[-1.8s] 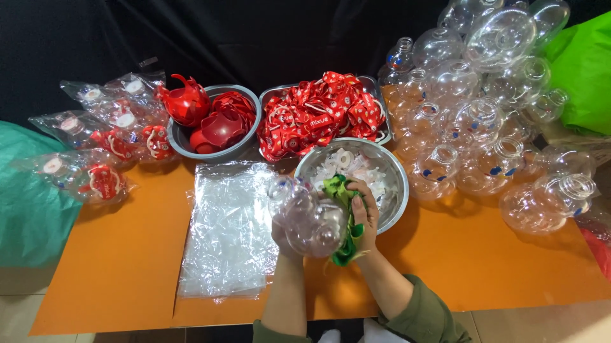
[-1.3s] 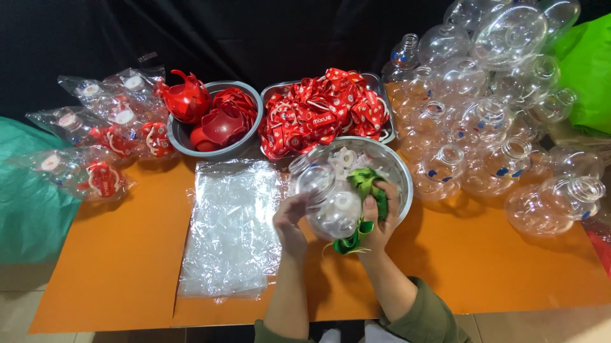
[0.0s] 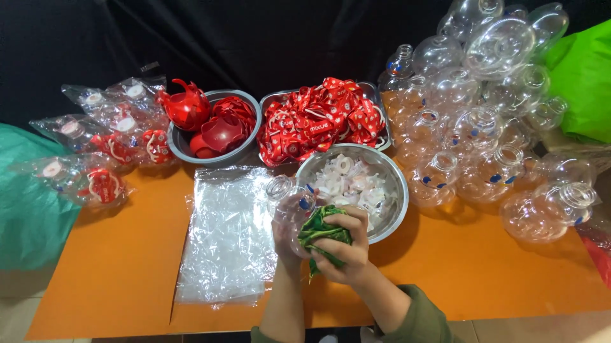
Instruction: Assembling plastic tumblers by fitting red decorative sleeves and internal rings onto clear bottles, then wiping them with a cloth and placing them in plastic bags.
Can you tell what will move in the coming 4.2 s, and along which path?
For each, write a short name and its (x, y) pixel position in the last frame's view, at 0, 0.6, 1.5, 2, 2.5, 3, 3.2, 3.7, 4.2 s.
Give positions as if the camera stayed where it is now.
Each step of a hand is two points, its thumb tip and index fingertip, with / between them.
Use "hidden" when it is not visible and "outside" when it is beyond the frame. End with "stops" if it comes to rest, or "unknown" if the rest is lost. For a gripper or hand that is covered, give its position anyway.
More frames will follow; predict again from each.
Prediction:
clear snowman-shaped plastic bottle: (298, 215) (304, 217) (280, 192) (268, 195) (297, 200) (318, 213) (323, 215) (334, 226) (324, 219)
green cloth: (324, 233) (334, 226) (294, 225) (287, 230) (317, 227) (360, 211) (359, 221) (365, 226) (353, 227)
left hand: (291, 219)/(303, 197) (291, 220)/(314, 195) (250, 215)/(284, 187) (244, 208)/(277, 182) (270, 217)/(294, 192) (290, 231)/(313, 196) (329, 238)/(320, 198) (342, 245)/(331, 201) (332, 228)/(325, 198)
right hand: (319, 249)/(318, 243) (328, 237)/(328, 229) (288, 240)/(284, 237) (285, 243)/(283, 232) (307, 244)/(309, 236) (371, 197)/(363, 183) (373, 215)/(373, 194) (373, 209)/(357, 200) (357, 208)/(346, 198)

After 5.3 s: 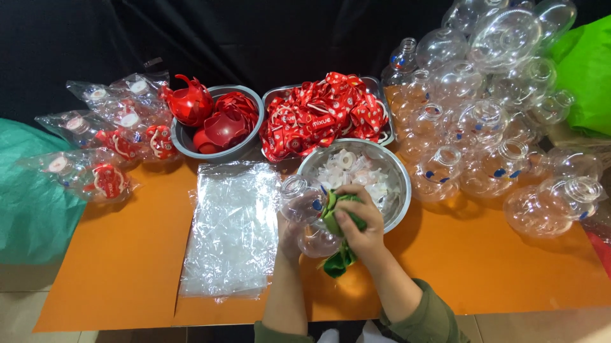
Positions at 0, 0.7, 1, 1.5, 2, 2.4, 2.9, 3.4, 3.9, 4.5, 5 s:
clear snowman-shaped plastic bottle: (308, 217) (316, 197) (298, 196) (313, 215) (316, 221) (313, 219) (313, 228) (278, 252) (287, 261) (284, 257) (285, 253)
green cloth: (341, 224) (351, 204) (318, 215) (343, 220) (345, 218) (338, 222) (344, 234) (402, 259) (365, 258) (363, 256) (352, 263)
left hand: (297, 226)/(314, 196) (293, 201)/(309, 190) (277, 211)/(287, 184) (312, 232)/(304, 186) (340, 243)/(327, 196) (333, 228)/(325, 198) (303, 241)/(314, 202) (256, 268)/(267, 224) (279, 274)/(280, 239) (304, 266)/(269, 234) (299, 270)/(267, 231)
right hand: (336, 211)/(331, 210) (355, 196)/(353, 185) (309, 226)/(308, 217) (336, 210)/(333, 204) (339, 203)/(333, 198) (326, 212)/(322, 208) (339, 236)/(338, 201) (400, 268)/(412, 259) (379, 272)/(373, 247) (355, 281)/(352, 262) (358, 286)/(349, 262)

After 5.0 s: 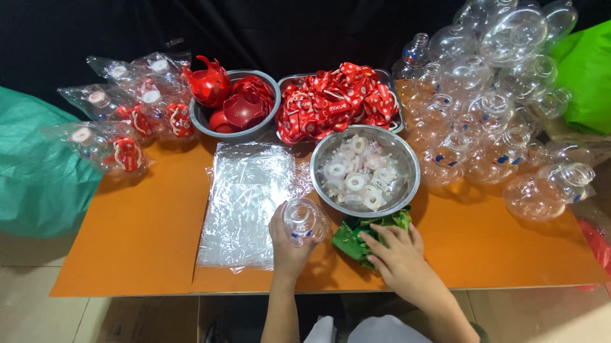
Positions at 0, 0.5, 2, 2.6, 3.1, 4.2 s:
green cloth: (365, 235) (349, 242) (349, 242) (349, 242) (349, 242) (369, 235)
red plastic sleeve: (242, 110) (242, 110) (234, 112) (229, 119) (259, 165) (342, 260)
left hand: (318, 237)/(285, 203) (259, 184)/(255, 173) (228, 117)/(223, 113) (196, 125)/(201, 114) (224, 179)/(227, 166) (365, 272)/(331, 234)
right hand: (370, 256)/(361, 235) (318, 176)/(317, 166) (261, 136)/(245, 109) (262, 136)/(252, 110) (280, 159)/(272, 162) (387, 235)/(398, 215)

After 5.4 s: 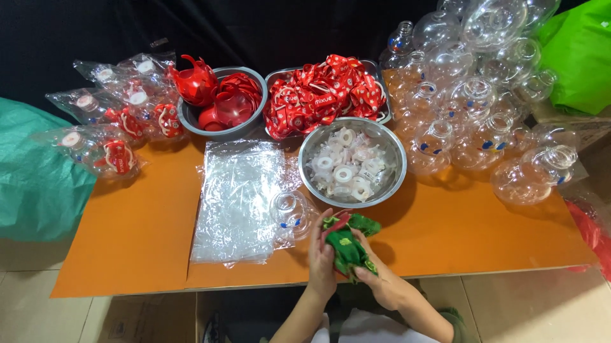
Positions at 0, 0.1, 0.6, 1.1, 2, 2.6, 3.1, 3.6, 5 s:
green cloth: (349, 245) (347, 242) (344, 241) (341, 244) (345, 252) (344, 230) (345, 225) (352, 244) (356, 245)
left hand: (334, 246)/(335, 211) (331, 244)/(334, 210) (333, 248)/(333, 213) (323, 239)/(332, 213) (320, 241)/(328, 210) (345, 248)/(333, 210) (359, 248)/(336, 203) (347, 240)/(317, 198) (335, 242)/(342, 232)
right hand: (355, 265)/(342, 228) (350, 261)/(344, 229) (334, 256)/(332, 243) (335, 252)/(334, 244) (329, 266)/(325, 258) (333, 248)/(327, 235) (351, 236)/(345, 227) (328, 264)/(324, 232) (358, 266)/(347, 247)

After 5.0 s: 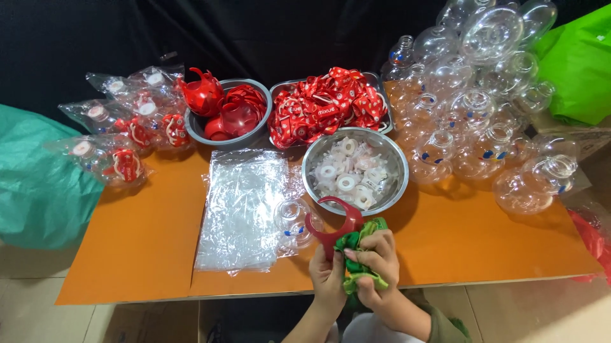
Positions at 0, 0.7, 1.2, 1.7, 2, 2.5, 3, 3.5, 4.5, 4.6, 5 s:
green cloth: (362, 254) (359, 257) (364, 252) (366, 253) (368, 246) (366, 254) (376, 247) (367, 249) (365, 250) (359, 253) (369, 235)
red plastic sleeve: (335, 232) (336, 236) (330, 247) (339, 270) (342, 269) (326, 256) (336, 254) (334, 233) (331, 235) (327, 231) (312, 234)
left hand: (341, 252)/(348, 241) (333, 259)/(344, 244) (331, 261)/(335, 266) (334, 271)/(322, 287) (327, 265)/(320, 284) (306, 258)/(314, 269) (316, 255)/(325, 273) (323, 258)/(330, 239) (317, 260)/(318, 230) (312, 258)/(315, 228) (294, 260)/(296, 234)
right hand: (364, 274)/(353, 256) (347, 264)/(352, 257) (353, 243)/(350, 226) (347, 231)/(343, 212) (348, 221)/(344, 210) (352, 256)/(353, 248) (367, 246)/(367, 241) (357, 248)/(358, 241) (357, 249)/(360, 242) (349, 253)/(353, 247) (368, 229)/(371, 222)

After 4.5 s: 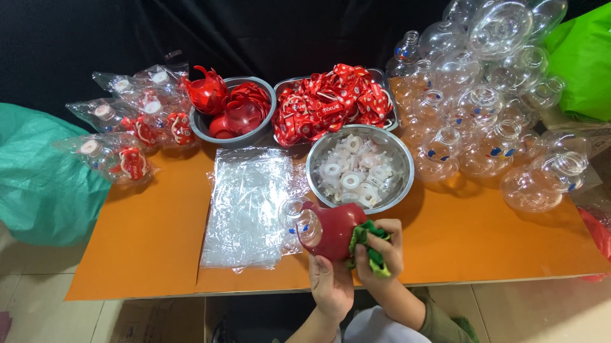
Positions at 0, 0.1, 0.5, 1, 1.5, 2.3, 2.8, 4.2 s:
green cloth: (369, 246) (363, 249) (374, 232) (368, 245) (369, 259) (378, 230) (374, 237) (358, 239)
red plastic sleeve: (335, 232) (331, 228) (316, 230) (320, 236) (322, 238) (342, 232) (343, 239) hidden
left hand: (321, 256)/(322, 226) (316, 254)/(319, 224) (298, 256)/(300, 230) (301, 265)/(302, 235) (307, 267)/(305, 239) (345, 250)/(357, 237) (335, 254)/(353, 242) (318, 268)/(359, 248)
right hand: (362, 245)/(365, 238) (354, 249)/(357, 243) (372, 225)/(375, 218) (362, 237)/(357, 225) (356, 244)/(350, 240) (373, 232)/(386, 210) (369, 226)/(373, 217) (345, 239)/(349, 231)

